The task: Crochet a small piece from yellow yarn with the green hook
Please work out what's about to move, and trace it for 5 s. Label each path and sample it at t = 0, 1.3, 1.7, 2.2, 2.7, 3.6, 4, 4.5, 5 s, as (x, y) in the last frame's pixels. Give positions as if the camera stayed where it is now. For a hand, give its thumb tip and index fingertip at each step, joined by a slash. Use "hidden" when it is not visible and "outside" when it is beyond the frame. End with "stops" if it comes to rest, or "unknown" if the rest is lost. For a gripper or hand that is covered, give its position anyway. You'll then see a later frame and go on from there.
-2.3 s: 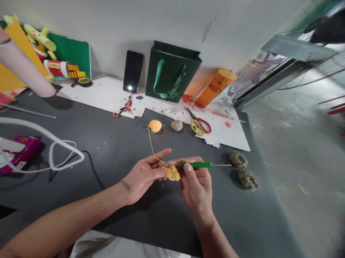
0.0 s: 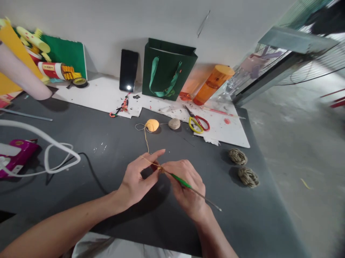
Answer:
green crochet hook: (182, 182) (189, 169) (187, 182) (195, 175) (202, 165) (189, 189) (202, 171) (203, 168) (199, 166)
right hand: (168, 171)/(159, 171) (176, 167)/(173, 166) (167, 171)/(163, 168) (178, 168)/(173, 167) (189, 164)/(183, 164) (168, 174)/(165, 171) (186, 168)/(182, 167) (189, 166)/(185, 166) (189, 164)/(182, 165)

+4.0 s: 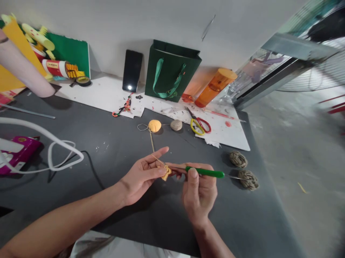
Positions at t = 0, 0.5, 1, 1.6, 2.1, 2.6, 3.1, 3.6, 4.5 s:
green crochet hook: (205, 172) (206, 169) (202, 167) (194, 181) (200, 176) (202, 165) (199, 163) (195, 168) (181, 171)
small yellow crochet piece: (166, 173) (165, 174) (166, 177) (167, 176) (167, 177) (164, 178) (164, 180) (168, 174) (163, 178)
left hand: (168, 169)/(168, 150) (168, 170)/(170, 153) (169, 174)/(172, 154) (169, 170)/(167, 151) (169, 170)/(167, 149) (169, 171)/(171, 153) (168, 174)/(173, 155) (172, 179)/(170, 150) (164, 166)/(166, 146)
right hand: (188, 169)/(184, 168) (192, 167)/(188, 167) (192, 165)/(185, 166) (172, 173)/(168, 170) (182, 171)/(180, 169) (194, 165)/(187, 166) (193, 163)/(184, 165) (183, 165)/(177, 166) (164, 171)/(165, 175)

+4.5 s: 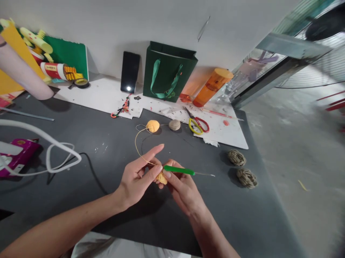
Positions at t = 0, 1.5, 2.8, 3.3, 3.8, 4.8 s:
green crochet hook: (179, 171) (172, 154) (169, 147) stops
small yellow crochet piece: (161, 178) (164, 156) stops
left hand: (162, 166)/(165, 145) (158, 152)/(166, 152) (139, 159)/(150, 155) (153, 164)/(160, 161) (152, 164)/(162, 161) (154, 167)/(163, 166)
right hand: (163, 170)/(163, 175) (178, 158)/(177, 159) (175, 162)/(165, 155) (172, 165)/(163, 156) (169, 164)/(161, 154) (172, 157)/(161, 155)

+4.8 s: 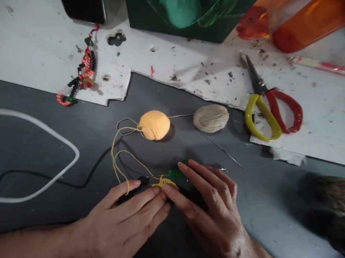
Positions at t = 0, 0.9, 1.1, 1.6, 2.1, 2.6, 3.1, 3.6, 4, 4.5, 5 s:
small yellow crochet piece: (166, 184) (164, 187) (166, 186) (165, 181) (160, 185) (162, 185) (163, 183) (163, 187) stops
left hand: (147, 226)/(168, 207) (152, 219)/(170, 205) (153, 214)/(171, 200) (147, 210)/(165, 195) (144, 240)/(166, 224) (143, 229)/(166, 217) (142, 214)/(165, 199) (145, 211)/(167, 198) (144, 216)/(167, 208) (147, 217)/(166, 210) (149, 218)/(167, 209)
right hand: (189, 200)/(165, 187) (186, 197)/(163, 180) (192, 194)/(168, 181) (184, 194)/(166, 186) (184, 199)/(170, 191) (191, 194)/(178, 184) (185, 197)/(169, 189) (188, 198)/(173, 188) (185, 200)/(162, 186) (183, 199)/(161, 187) (186, 197)/(162, 183)

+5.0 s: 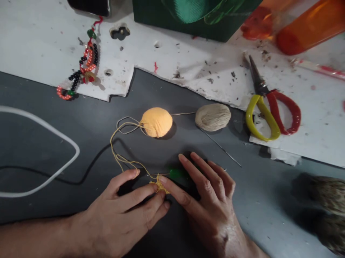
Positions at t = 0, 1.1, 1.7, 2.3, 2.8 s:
green crochet hook: (178, 174) (178, 174) (182, 181) (180, 201) hidden
small yellow crochet piece: (160, 184) (164, 183) (162, 186) (159, 193) outside
left hand: (148, 214)/(166, 205) (139, 216)/(165, 208) (144, 176)/(159, 159) (157, 196)/(157, 188) unknown
right hand: (185, 194)/(162, 180) (184, 202)/(171, 198) (190, 179)/(185, 178) (185, 195)/(183, 194) unknown

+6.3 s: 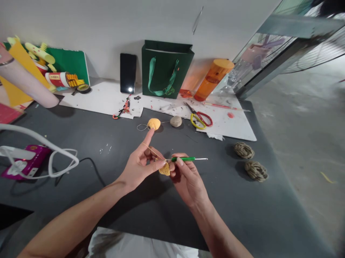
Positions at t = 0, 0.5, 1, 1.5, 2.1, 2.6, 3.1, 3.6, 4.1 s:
green crochet hook: (183, 159) (182, 167) (185, 166) (187, 163) (189, 159) (198, 157) (202, 159) (203, 162) (203, 165)
small yellow crochet piece: (164, 169) (166, 168) (170, 171) (173, 168) (175, 171) (173, 173) (171, 172) (170, 170) (170, 169)
left hand: (166, 162)/(149, 128) (168, 161)/(144, 130) (171, 166)/(153, 134) (172, 166)/(158, 138) (171, 168)/(162, 138) (171, 169)/(163, 139) (170, 166)/(162, 138) (168, 165)/(161, 139) (168, 163)/(160, 139)
right hand: (178, 159)/(173, 157) (170, 164)/(168, 164) (171, 164)/(170, 165) (174, 160)/(176, 160) (181, 159)/(178, 160) (189, 158)/(186, 159) (191, 160)/(187, 160) (190, 162)/(187, 162) (189, 163)/(184, 162)

